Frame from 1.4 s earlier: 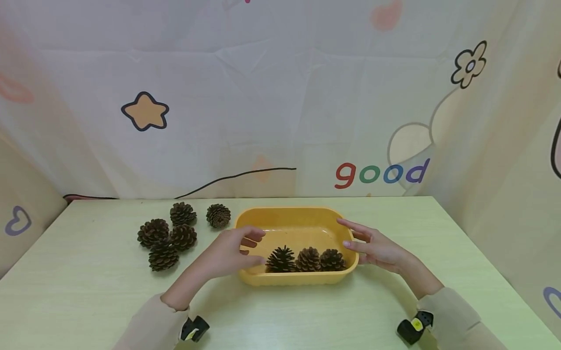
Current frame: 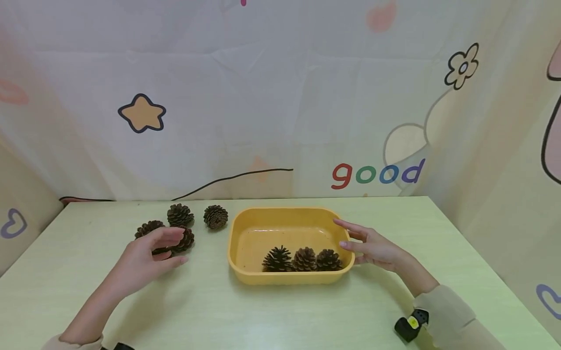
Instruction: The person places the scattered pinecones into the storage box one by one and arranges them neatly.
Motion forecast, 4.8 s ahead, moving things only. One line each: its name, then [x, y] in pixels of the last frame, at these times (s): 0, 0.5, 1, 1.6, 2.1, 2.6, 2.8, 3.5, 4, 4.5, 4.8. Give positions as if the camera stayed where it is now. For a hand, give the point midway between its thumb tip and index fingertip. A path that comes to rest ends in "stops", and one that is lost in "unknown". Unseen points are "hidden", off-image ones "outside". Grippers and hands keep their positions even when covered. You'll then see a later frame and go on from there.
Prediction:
dark brown pinecone: [161, 254] [161, 254] [161, 254] [161, 254] [161, 256] [160, 256] [161, 256] [156, 259] [169, 259] [190, 255] [204, 250]
left hand: [196, 240] [176, 238] [168, 238] [169, 242] [171, 245] [172, 246] [171, 246] [165, 248] [178, 248] [198, 244] [211, 240]

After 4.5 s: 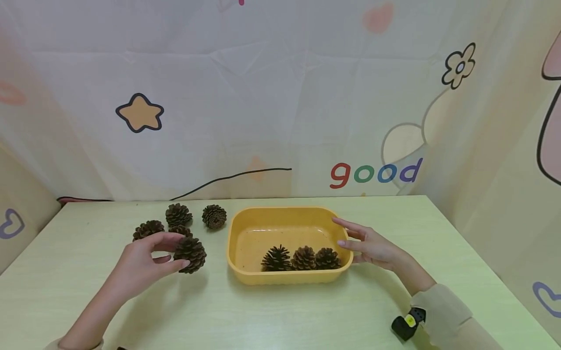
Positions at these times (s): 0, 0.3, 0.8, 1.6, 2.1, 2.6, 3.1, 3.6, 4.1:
dark brown pinecone: [189, 255] [203, 250] [225, 246] [239, 240] [244, 243] [247, 250] [251, 256] stops
left hand: [197, 243] [210, 240] [230, 237] [245, 232] [250, 234] [255, 243] [258, 249] stops

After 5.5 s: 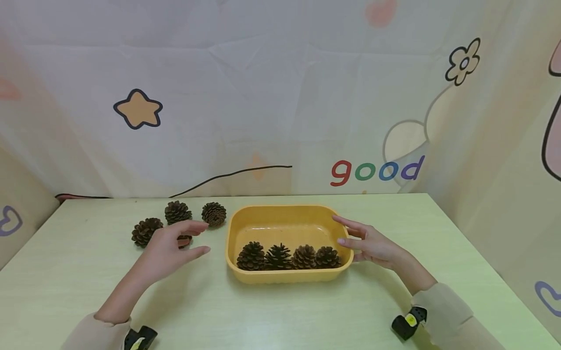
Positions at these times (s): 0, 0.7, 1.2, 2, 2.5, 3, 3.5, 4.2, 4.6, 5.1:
round brown pinecone: [182, 239] [182, 239] [182, 239] [178, 235] [176, 235] [177, 237] [179, 239] [190, 240] [203, 236] [222, 232]
left hand: [216, 234] [189, 228] [187, 226] [192, 226] [193, 229] [192, 230] [194, 230] [204, 230] [214, 228] [233, 224]

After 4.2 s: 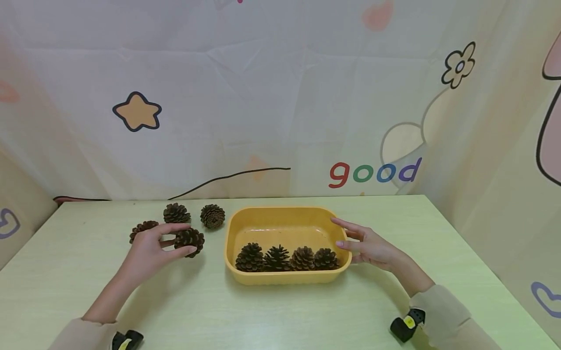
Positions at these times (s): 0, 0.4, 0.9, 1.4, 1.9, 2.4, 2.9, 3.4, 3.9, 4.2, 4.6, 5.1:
round brown pinecone: [189, 241] [202, 237] [221, 233] [239, 231] [257, 229] [278, 226] [295, 225] [311, 226] [316, 229] [320, 231] [321, 235] [320, 236]
left hand: [202, 232] [213, 229] [231, 226] [249, 225] [266, 223] [285, 220] [301, 219] [317, 218] [323, 220] [327, 223] [327, 227] [322, 228]

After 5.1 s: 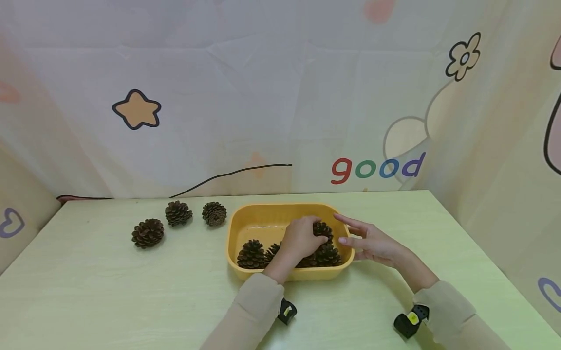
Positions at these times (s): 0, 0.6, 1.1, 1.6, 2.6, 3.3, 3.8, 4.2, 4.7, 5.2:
left hand: [324, 225] [327, 225] [328, 224] [323, 223] [277, 214] [237, 213] [213, 212] [198, 212] [178, 215] [170, 219]

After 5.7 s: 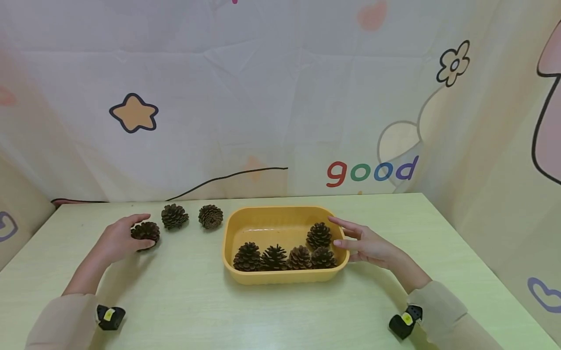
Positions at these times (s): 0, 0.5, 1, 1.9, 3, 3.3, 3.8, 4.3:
large brown pinecone: [146, 234] [145, 233] [143, 232] [154, 232] [189, 225] [203, 222] [224, 219] [245, 215]
left hand: [165, 225] [162, 227] [161, 226] [168, 223] [199, 217] [211, 216] [232, 213] [250, 210]

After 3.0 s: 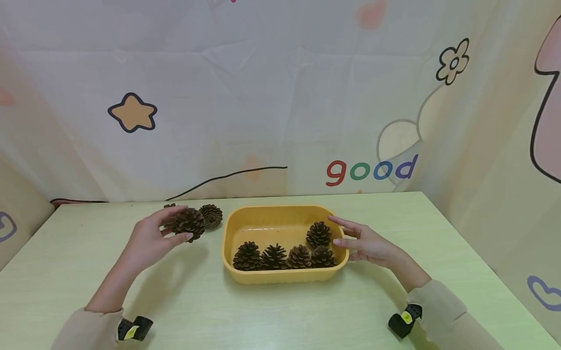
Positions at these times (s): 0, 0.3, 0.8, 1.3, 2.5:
large brown pinecone: [188, 225] [202, 221] [223, 218] [244, 215] [281, 223]
left hand: [198, 217] [210, 216] [231, 213] [250, 210] [288, 217]

